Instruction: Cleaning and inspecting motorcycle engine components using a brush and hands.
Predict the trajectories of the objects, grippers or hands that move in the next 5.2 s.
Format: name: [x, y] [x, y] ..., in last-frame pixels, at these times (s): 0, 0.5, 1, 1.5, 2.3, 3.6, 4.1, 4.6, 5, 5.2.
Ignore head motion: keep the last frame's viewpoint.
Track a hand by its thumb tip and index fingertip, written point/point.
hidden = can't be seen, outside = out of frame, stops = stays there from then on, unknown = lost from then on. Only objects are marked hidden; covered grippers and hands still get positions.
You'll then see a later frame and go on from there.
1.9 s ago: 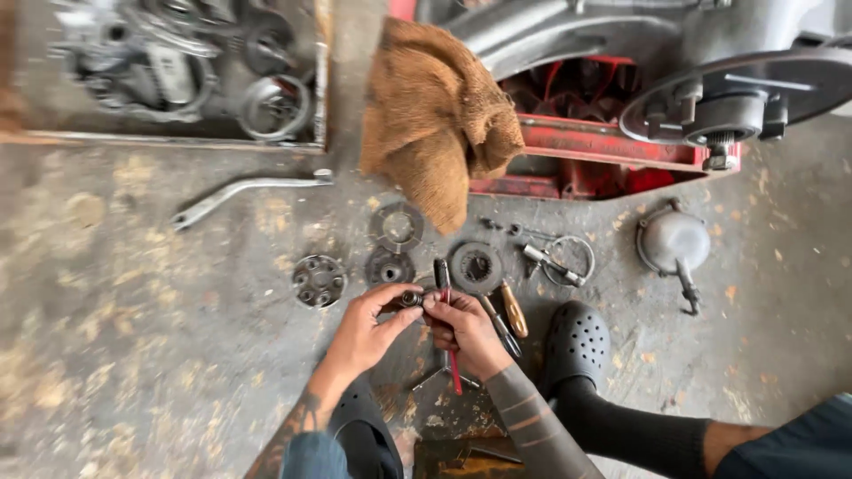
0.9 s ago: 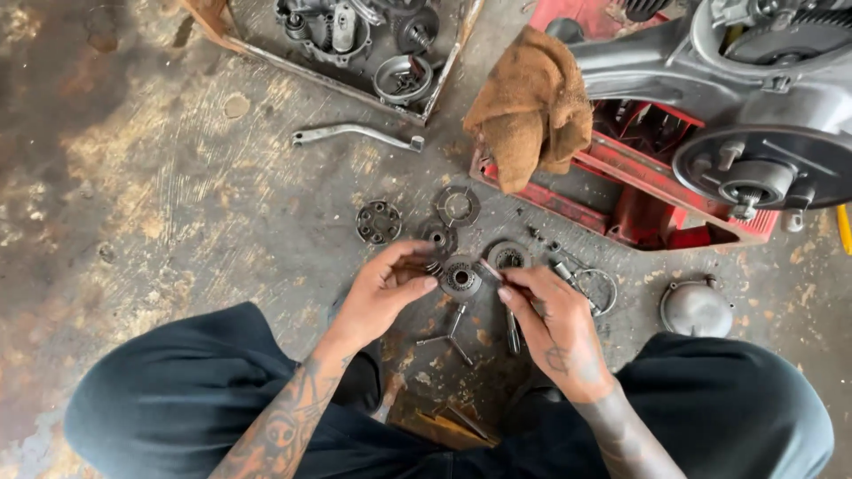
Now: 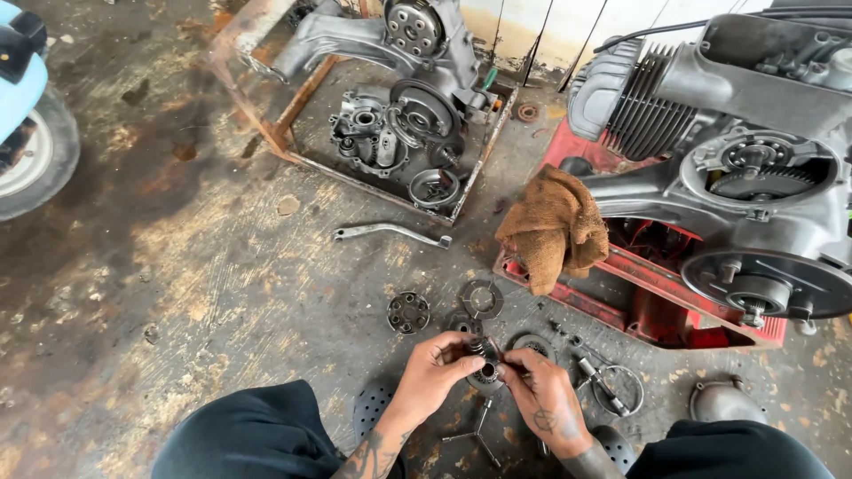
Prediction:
red-handled toothbrush: [514, 381] [507, 400] [532, 374] [528, 372] [514, 360] [520, 370] [516, 374] [523, 372] [522, 365] [518, 367]
small metal coil spring: [479, 349] [474, 346] [474, 337] [458, 333] [458, 334] [467, 345] [468, 347] [472, 343] [464, 334] [469, 336]
left hand: [479, 365]/[482, 341] [477, 359]/[477, 341] [472, 355]/[481, 333] [451, 347]/[454, 324] [461, 351]/[465, 315] [462, 354]/[462, 328] [470, 356]/[476, 339] [472, 353]/[475, 336] [462, 339]/[473, 329] [469, 342]/[476, 336]

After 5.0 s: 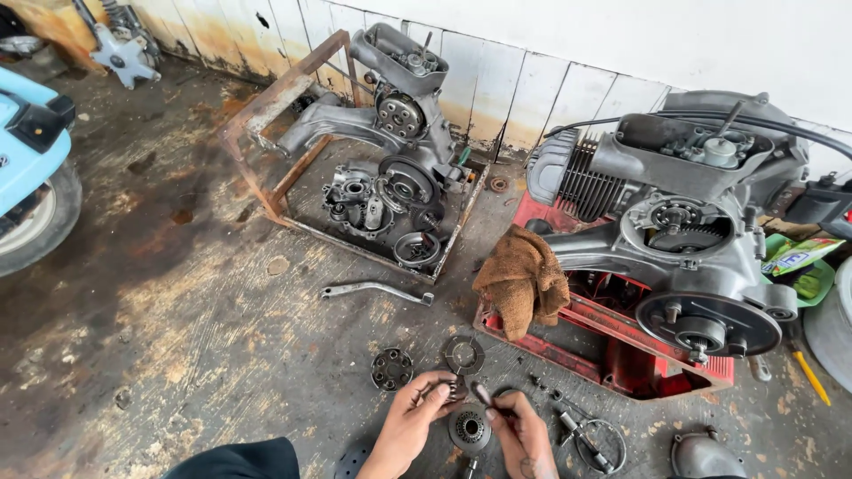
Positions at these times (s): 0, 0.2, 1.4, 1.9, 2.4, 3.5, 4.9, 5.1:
red-handled toothbrush: [506, 422] [502, 424] [517, 422] [517, 435] [516, 433] [523, 431] [508, 442] [510, 434]
small metal coil spring: [449, 387] [453, 390] [468, 403] [474, 410] [476, 411] [471, 415] [473, 428] [455, 409]
left hand: [446, 392]/[457, 382] [453, 395]/[460, 390] [468, 424]/[472, 392] [479, 427]/[474, 398] [482, 427]/[476, 395] [470, 426]/[479, 413] [470, 433]/[477, 416] [456, 424]/[459, 396]
right hand: [488, 418]/[493, 413] [485, 417]/[490, 410] [496, 416]/[499, 408] [495, 427]/[492, 416] [498, 430]/[494, 416] [502, 417]/[499, 402] [493, 438]/[489, 419] [493, 431]/[491, 417]

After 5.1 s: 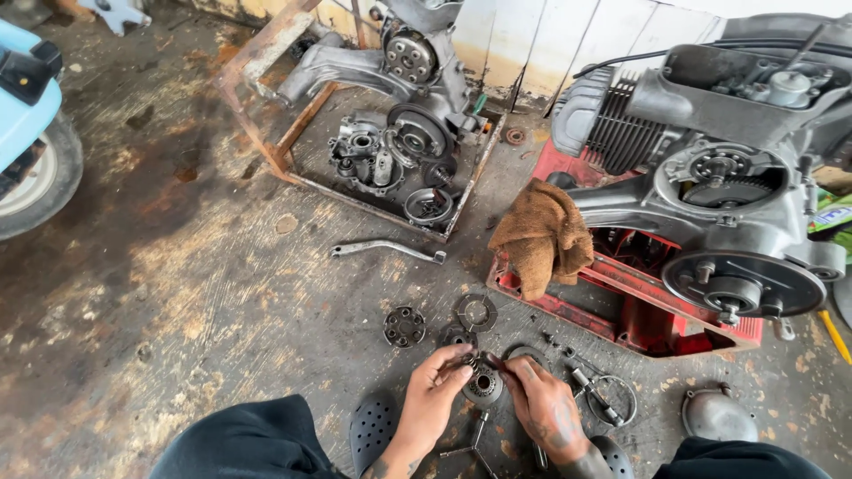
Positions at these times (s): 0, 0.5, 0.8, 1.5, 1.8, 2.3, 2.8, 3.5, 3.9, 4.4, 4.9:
red-handled toothbrush: [524, 386] [534, 387] [529, 387] [530, 385] [532, 395] [536, 395] [532, 392] [541, 390] [537, 387] [550, 381] [544, 379]
small metal coil spring: [469, 362] [482, 375] [485, 377] stops
left hand: [470, 376]/[472, 350] [477, 388]/[480, 361] [483, 393]/[481, 365] [481, 397]/[479, 368] [484, 396]/[481, 369] [483, 396]/[486, 371] [482, 397]/[481, 369] [468, 375]/[467, 376] [469, 380]/[470, 370] [473, 387]/[478, 380] [473, 388]/[472, 382]
right hand: [507, 383]/[505, 369] [514, 380]/[509, 363] [509, 380]/[501, 363] [515, 383]/[510, 369] [507, 389]/[503, 376] [508, 390]/[505, 376] [511, 388]/[508, 376] [519, 389]/[516, 373] [514, 386]/[514, 378] [524, 378]/[524, 367] [524, 381]/[520, 366]

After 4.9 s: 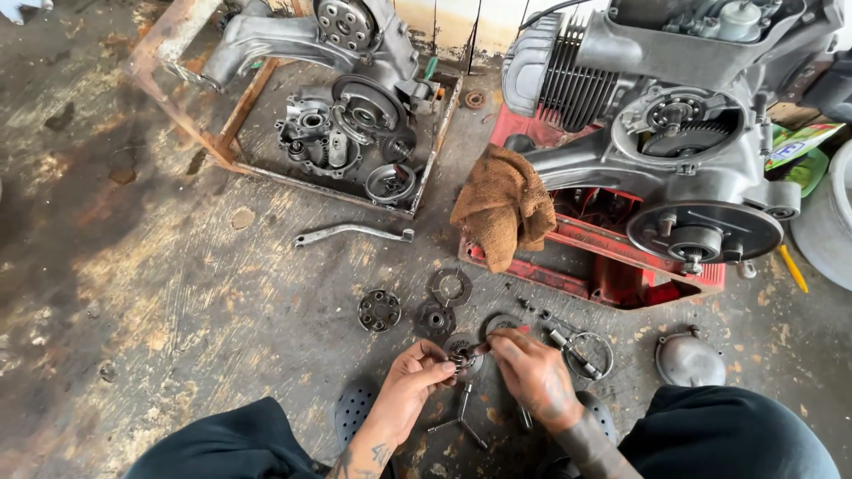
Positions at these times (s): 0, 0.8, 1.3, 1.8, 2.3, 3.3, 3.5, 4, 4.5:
red-handled toothbrush: [516, 350] [498, 363] [492, 360] [507, 351] [522, 340] [509, 354] [507, 351] [530, 363] [537, 351]
small metal coil spring: [459, 361] [453, 372] [451, 381] [450, 380] [457, 376] [467, 369] [462, 366] [459, 365] [367, 321]
left hand: [447, 367]/[447, 361] [450, 366]/[462, 345] [454, 363]/[461, 379] [453, 358]/[458, 384] [456, 366]/[463, 368] [466, 384]/[474, 359] [462, 384]/[463, 355] [463, 382]/[460, 354] [385, 332]/[380, 316]
right hand: [498, 354]/[491, 340] [492, 385]/[483, 363] [488, 378]/[484, 365] [506, 365]/[500, 353] [514, 356]/[509, 342] [504, 368]/[498, 358] [503, 367]/[497, 351] [511, 358]/[504, 346] [513, 350]/[516, 337]

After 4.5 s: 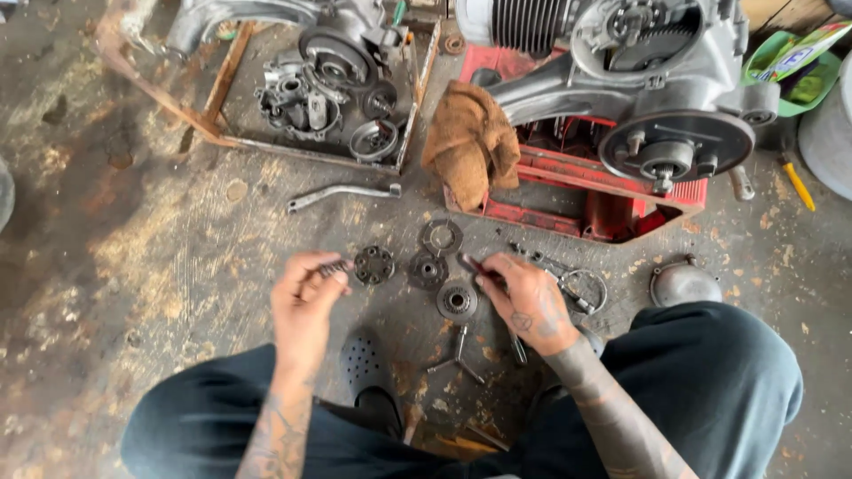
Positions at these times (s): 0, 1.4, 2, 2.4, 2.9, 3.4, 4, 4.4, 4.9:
red-handled toothbrush: [503, 283] [522, 372] [413, 306] [421, 268] [409, 266] [411, 265] [412, 264] stops
small metal coil spring: [333, 267] [262, 265] [387, 313] [373, 279] stops
left hand: [345, 274]/[339, 259] [259, 276]/[264, 252] [373, 302]/[371, 289] [354, 279]/[352, 266] [343, 275]/[340, 253] [351, 277]/[347, 254] stops
right hand: [480, 284]/[482, 271] [494, 367]/[494, 362] [379, 306]/[384, 301] [394, 273]/[401, 263] [385, 275]/[389, 265] [390, 274]/[392, 266] [388, 274]/[390, 267] [390, 276]/[391, 265] [395, 275]/[397, 264]

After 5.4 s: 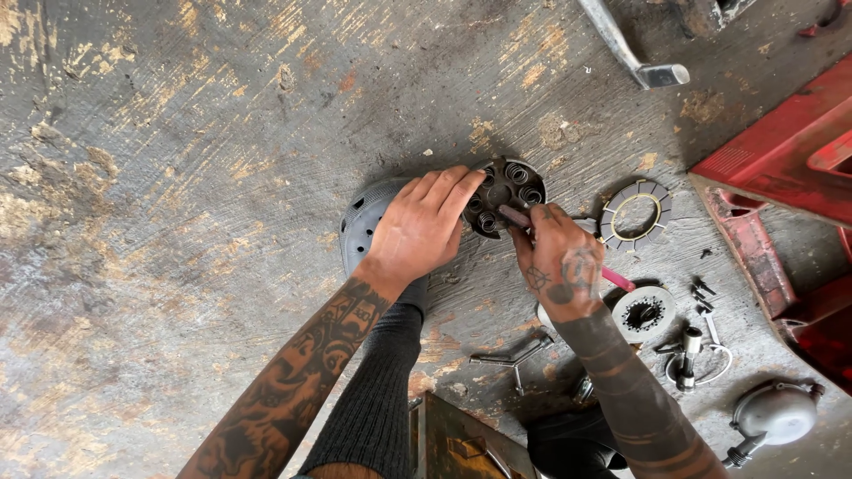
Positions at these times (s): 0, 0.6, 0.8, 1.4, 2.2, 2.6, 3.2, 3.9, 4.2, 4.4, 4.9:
red-handled toothbrush: [566, 249] [572, 259] [585, 275] [543, 334] [521, 347] [521, 347] [521, 347] [521, 347] [504, 330] [522, 358] outside
dark perforated clutch plate with center hub: [568, 249] [568, 249] [568, 249] [568, 249] [568, 249] [568, 256] [570, 283] [540, 294] [518, 288] [495, 290] hidden
left hand: [455, 204]/[483, 166] [451, 208]/[486, 171] [453, 211]/[489, 174] [459, 207]/[499, 169] [464, 206]/[497, 176] [464, 207]/[498, 178] [492, 231]/[504, 192] [529, 357]/[543, 250] [493, 320]/[531, 259] [453, 305]/[530, 257] unknown
right hand: [514, 229]/[531, 224] [514, 233]/[527, 227] [522, 249]/[540, 238] [504, 330]/[499, 305] [560, 288]/[598, 266] [555, 272]/[581, 257] [597, 293]/[584, 282] [471, 342]/[485, 313] [479, 328]/[480, 318] [489, 346]/[490, 342] outside

